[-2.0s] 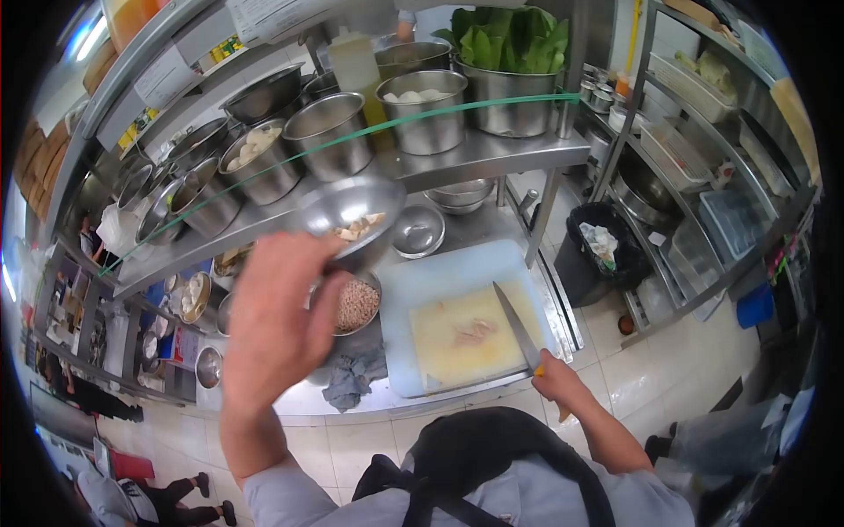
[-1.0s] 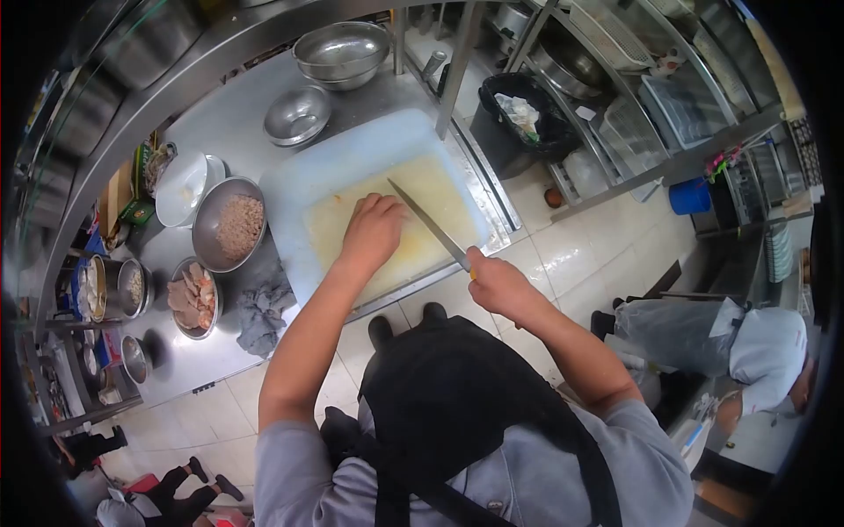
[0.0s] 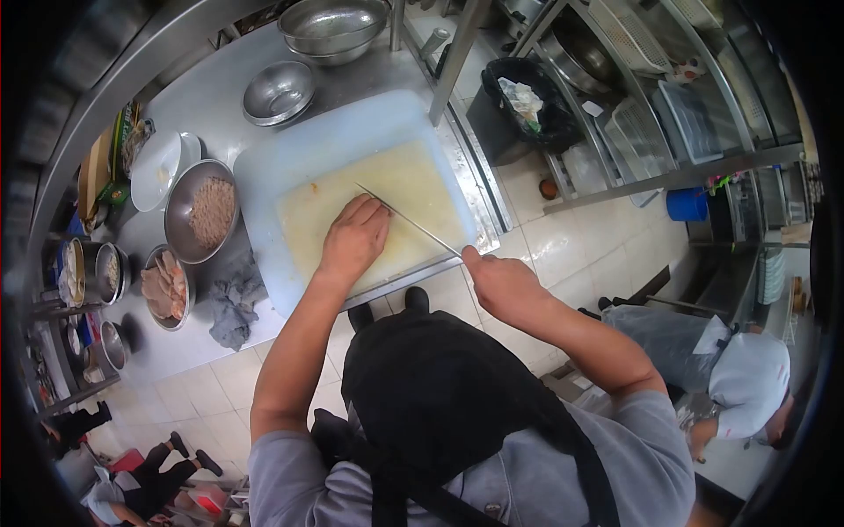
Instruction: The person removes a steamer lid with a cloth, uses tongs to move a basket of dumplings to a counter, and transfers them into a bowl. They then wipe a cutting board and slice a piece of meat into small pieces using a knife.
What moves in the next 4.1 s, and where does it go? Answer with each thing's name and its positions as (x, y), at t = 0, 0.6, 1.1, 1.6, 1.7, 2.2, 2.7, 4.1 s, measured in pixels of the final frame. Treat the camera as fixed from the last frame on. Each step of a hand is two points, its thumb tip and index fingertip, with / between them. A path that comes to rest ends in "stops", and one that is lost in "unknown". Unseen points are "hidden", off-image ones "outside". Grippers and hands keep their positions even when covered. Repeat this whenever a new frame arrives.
yellow-handled kitchen knife: (426, 232) (422, 230) (418, 238) (412, 240) (418, 240) (409, 237) (402, 221) (450, 211)
pile of meat strips: (386, 211) (386, 207) (374, 212) (368, 212) stops
left hand: (384, 219)/(384, 213) (380, 219)/(382, 211) (364, 239)/(366, 228) (367, 246)/(368, 230) (368, 245)/(367, 231) (366, 242)/(366, 233) (342, 251)/(338, 237) (342, 207)/(351, 195)
right hand: (484, 279)/(477, 264) (480, 271)/(468, 256) (470, 281)/(464, 266) (485, 269)/(471, 257) (492, 267)/(477, 254) (480, 259)/(467, 247) (469, 256)/(458, 242) (494, 265)/(492, 245)

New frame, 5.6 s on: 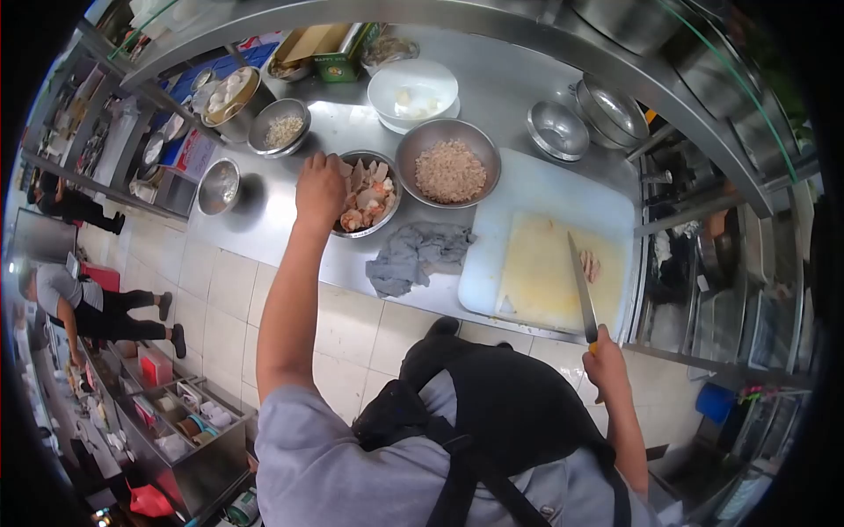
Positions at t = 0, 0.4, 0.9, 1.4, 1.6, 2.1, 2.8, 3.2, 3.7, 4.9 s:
yellow-handled kitchen knife: (585, 303) (585, 299) (583, 306) (574, 302) (577, 323) (570, 301) (567, 295) (567, 297) (573, 326) (561, 304)
slice of cooked meat: (343, 171) (477, 202) (575, 285) (570, 277) stops
left hand: (337, 175)/(335, 164) (462, 204)/(465, 193) (562, 303)/(572, 294) (561, 300)/(571, 290) (559, 298)/(569, 290) (559, 298)/(569, 289) (557, 298)/(566, 290) (557, 298)/(564, 292) (554, 298)/(561, 292) (550, 300)/(558, 291)
right hand: (592, 355)/(600, 331) (591, 351)/(598, 333) (590, 361)/(594, 348) (584, 363)/(587, 352) (586, 376)/(591, 364) (580, 366)/(586, 353) (579, 362)/(584, 349) (579, 362)/(584, 350) (586, 377)/(589, 361) (576, 362)/(579, 347)

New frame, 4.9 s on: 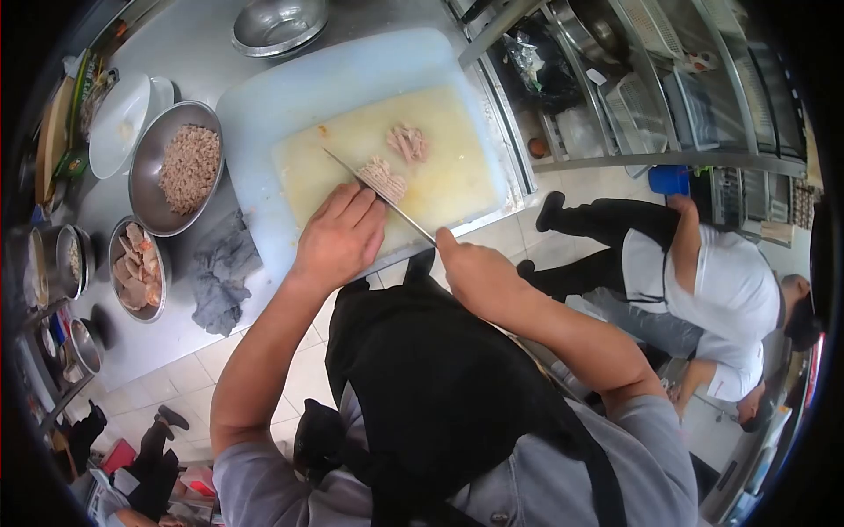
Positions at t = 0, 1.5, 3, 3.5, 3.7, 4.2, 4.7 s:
yellow-handled kitchen knife: (400, 212) (390, 214) (479, 185) (494, 194) (463, 197) (405, 208) (402, 220)
slice of cooked meat: (381, 180) (374, 182) (396, 158) hidden hidden hidden hidden
slice of cooked meat: hidden hidden hidden hidden hidden (122, 277) (194, 233)
left hand: (377, 223)/(378, 206) (367, 228)/(370, 213) (387, 190)/(397, 171) (404, 169)/(430, 142) (287, 220)/(288, 180) (134, 285)/(122, 279) (200, 248)/(195, 231)
right hand: (464, 271)/(457, 251) (460, 274)/(452, 253) (512, 253)/(516, 231) (511, 260)/(516, 230) (497, 267)/(501, 234) (452, 272)/(452, 238) (450, 281)/(451, 252)

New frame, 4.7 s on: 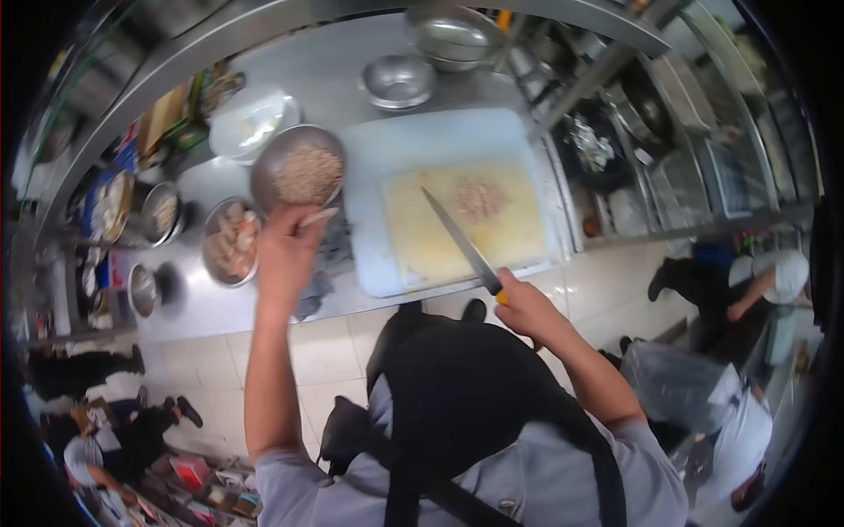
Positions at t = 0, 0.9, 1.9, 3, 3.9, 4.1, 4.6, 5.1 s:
yellow-handled kitchen knife: (472, 254) (481, 246) (479, 263) (466, 260) (467, 263) (457, 252) (461, 257) (466, 271)
slice of cooked meat: (318, 217) (455, 227) (449, 225) stops
left hand: (320, 229)/(319, 218) (450, 246)/(454, 226) (446, 244)/(449, 229) (435, 244)/(443, 233) (435, 248)/(441, 237) (435, 248)/(441, 237) (433, 245)/(437, 238) (432, 246)/(435, 241)
right hand: (502, 307)/(506, 285) (513, 303)/(511, 286) (511, 317)/(508, 297) (500, 321)/(500, 300) (505, 320)/(504, 301) (499, 314)/(495, 292) (500, 316)/(499, 297) (503, 323)/(500, 304)

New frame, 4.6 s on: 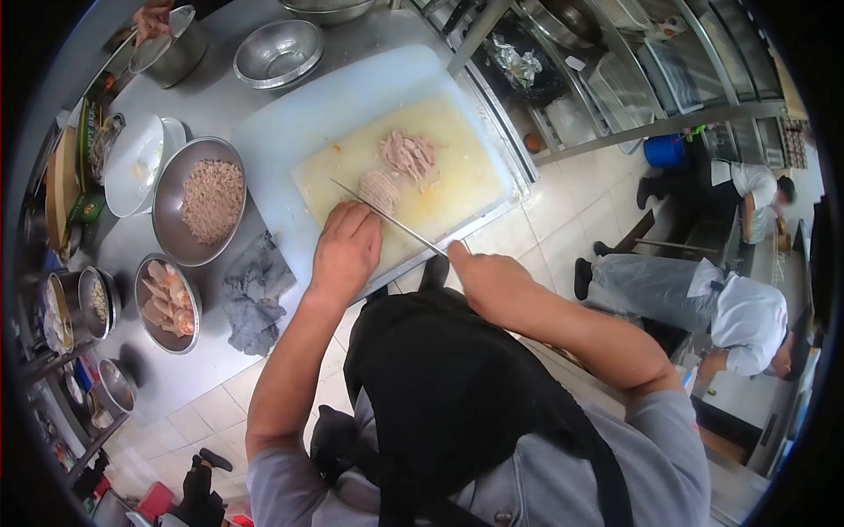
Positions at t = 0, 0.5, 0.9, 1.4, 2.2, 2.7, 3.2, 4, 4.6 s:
yellow-handled kitchen knife: (409, 231) (419, 243) (471, 204) (486, 204) (517, 192) (497, 193) (483, 190) (491, 197) (463, 186)
pile of meat strips: (409, 155) (409, 155) (409, 155) (408, 175) (384, 191) (395, 184) (403, 187) (400, 191) (396, 189)
left hand: (373, 228)/(375, 219) (372, 229)/(373, 223) (372, 214)/(389, 187) (391, 190)/(419, 155) (428, 137)/(424, 137) (395, 201)/(404, 159) (416, 200)/(394, 164) (445, 211)/(442, 204) (397, 214)/(382, 164)
right hand: (474, 284)/(466, 263) (479, 290)/(470, 270) (505, 268)/(504, 245) (509, 263)/(515, 242) (546, 246)/(542, 222) (532, 245)/(529, 223) (523, 241)/(519, 217) (531, 239)/(520, 220) (506, 225)/(499, 204)

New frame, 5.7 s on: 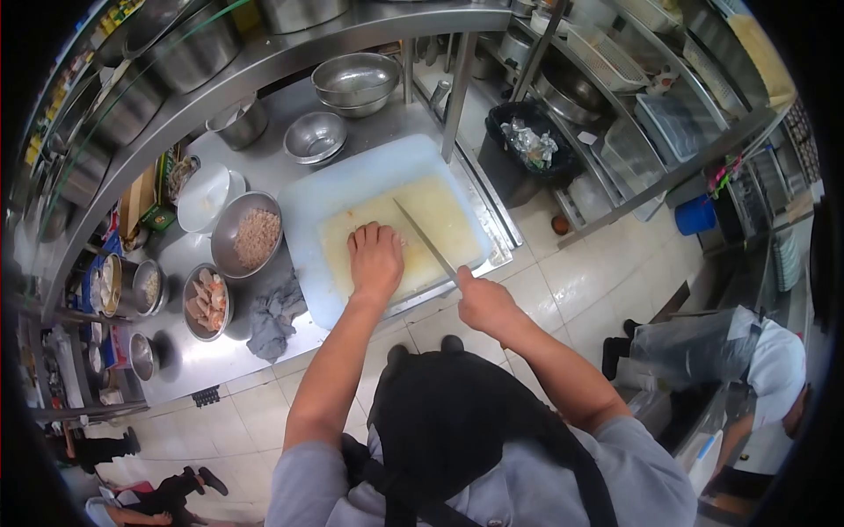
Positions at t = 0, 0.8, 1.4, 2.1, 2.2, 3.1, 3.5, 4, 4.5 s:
yellow-handled kitchen knife: (438, 256) (424, 261) (414, 259) (414, 264) (410, 255) (410, 260) (419, 278) (416, 270) (414, 264)
right hand: (473, 298)/(469, 282) (455, 318)/(452, 300) (443, 318)/(441, 301) (441, 327)/(441, 311) (437, 315)/(437, 299) (440, 321)/(439, 305) (451, 333)/(449, 317) (451, 330)/(450, 312) (445, 321)/(445, 305)

